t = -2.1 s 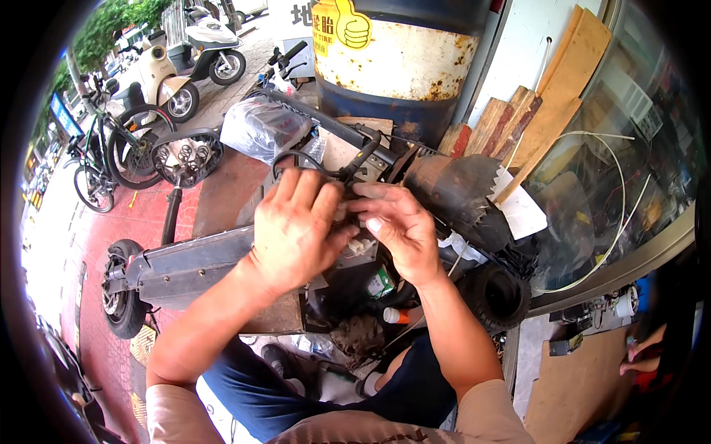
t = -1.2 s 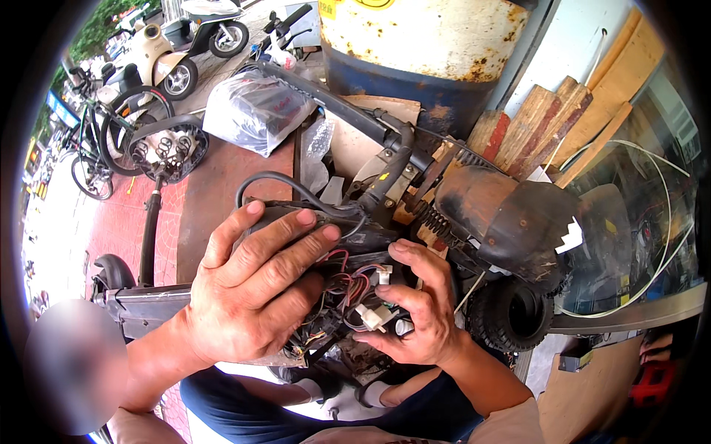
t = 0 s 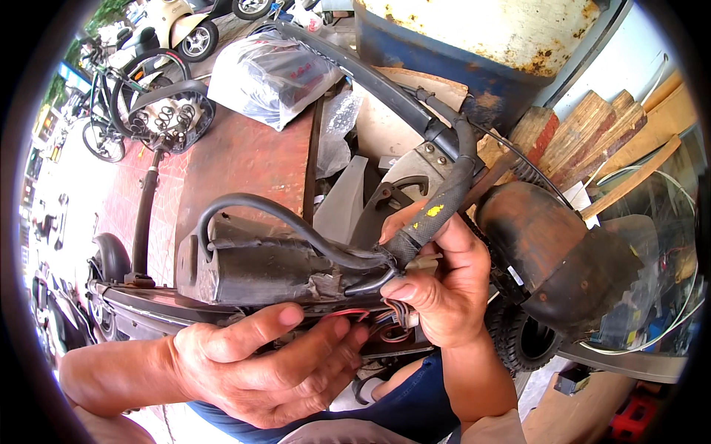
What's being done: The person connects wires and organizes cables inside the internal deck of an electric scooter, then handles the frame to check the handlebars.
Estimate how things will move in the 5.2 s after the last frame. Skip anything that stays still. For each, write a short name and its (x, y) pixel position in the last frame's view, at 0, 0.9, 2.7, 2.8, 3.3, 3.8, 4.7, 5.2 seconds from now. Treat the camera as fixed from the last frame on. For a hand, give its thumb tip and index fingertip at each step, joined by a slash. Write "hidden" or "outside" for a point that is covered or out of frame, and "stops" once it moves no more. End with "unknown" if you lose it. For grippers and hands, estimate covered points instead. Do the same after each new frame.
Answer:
left hand: (332, 387)/(332, 359) (323, 368)/(338, 354) (328, 386)/(336, 357) (325, 381)/(334, 358) (325, 380)/(333, 357) (326, 385)/(335, 357) stops
right hand: (380, 295)/(392, 233) (377, 281)/(391, 241) (390, 285)/(385, 232) (392, 285)/(386, 231) (392, 286)/(384, 228) (393, 287)/(385, 229) (385, 283)/(391, 234) (391, 286)/(386, 227)

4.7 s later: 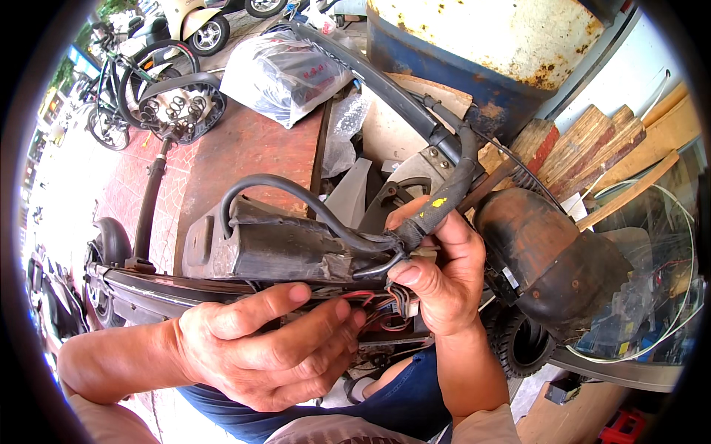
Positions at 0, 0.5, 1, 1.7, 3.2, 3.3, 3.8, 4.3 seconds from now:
black electric scooter with seat: (283, 283) (283, 283) (283, 283) (283, 283) (207, 289) (212, 290) (215, 300) (202, 360)
cable bundle with colored wires and connectors: (387, 297) (387, 297) (386, 298) (386, 298) (285, 390) stops
left hand: (327, 374)/(338, 343) (329, 372)/(340, 342) (327, 367)/(337, 344) (324, 355)/(334, 344) (147, 261)/(151, 267) (147, 264)/(150, 266) (146, 290)/(147, 299) (166, 364)/(165, 359)
right hand: (390, 271)/(397, 227) (396, 272)/(391, 221) (388, 268)/(398, 230) (389, 267)/(399, 233) (401, 194)/(443, 208) (413, 194)/(450, 210) (462, 242)/(475, 247) (402, 419)/(422, 356)

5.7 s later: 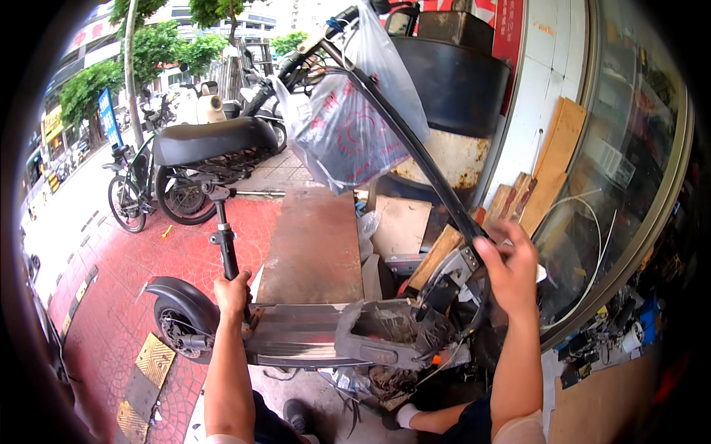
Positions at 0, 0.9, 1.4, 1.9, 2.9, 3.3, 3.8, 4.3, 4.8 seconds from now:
black electric scooter with seat: (339, 327) (325, 324) (335, 316) (351, 327) (338, 323) (339, 333) (340, 328) (319, 329) (320, 330)
left hand: (247, 270)/(242, 278) (272, 249)/(265, 256) (253, 264)/(249, 270) (248, 271)/(245, 276) (198, 89)/(202, 90) (206, 87)/(220, 71) (203, 82)/(221, 71) (209, 89)/(227, 77) (216, 90)/(230, 79)
right hand: (481, 243)/(494, 226) (466, 232)/(482, 223) (454, 206)/(465, 193) (464, 237)/(477, 217) (473, 247)/(489, 222) stops

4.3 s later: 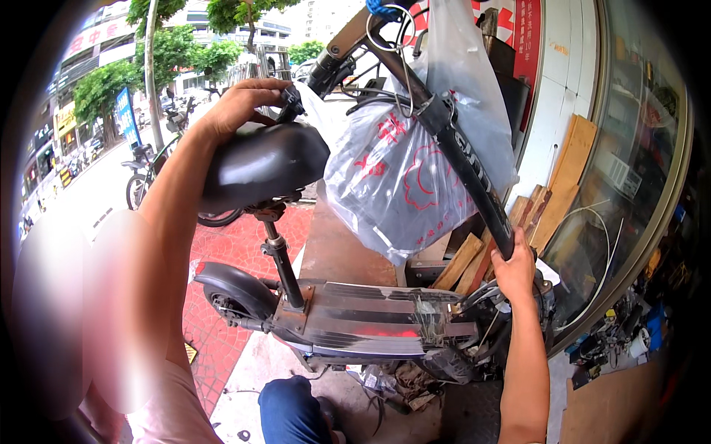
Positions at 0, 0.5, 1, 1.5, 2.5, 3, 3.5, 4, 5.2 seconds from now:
black electric scooter with seat: (378, 319) (377, 320) (384, 319) (406, 336) (398, 327) (398, 327) (416, 336) (407, 324) (374, 317)
left hand: (279, 96)/(291, 87) (285, 98)/(294, 89) (276, 61)/(280, 64) outside unknown
right hand: (498, 251)/(513, 226) (498, 251)/(512, 228) (493, 251)/(506, 229) (492, 251)/(506, 226) (489, 249)/(505, 224) (489, 248)/(504, 225) (489, 248)/(505, 225) (492, 256)/(510, 232) (495, 308)/(518, 284)

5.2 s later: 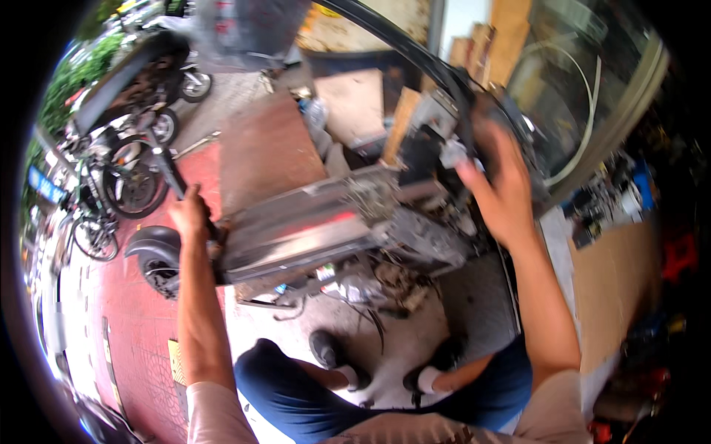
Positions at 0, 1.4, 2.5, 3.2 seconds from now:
black electric scooter with seat: (317, 222) (287, 236) (275, 226) (270, 224)
left hand: (196, 182)/(193, 193) (175, 164)/(174, 175) (176, 161)/(176, 171) (170, 161)/(171, 171)
right hand: (457, 164)/(481, 123) (369, 233)/(462, 186) (362, 222)/(415, 209) (364, 223)/(431, 215)

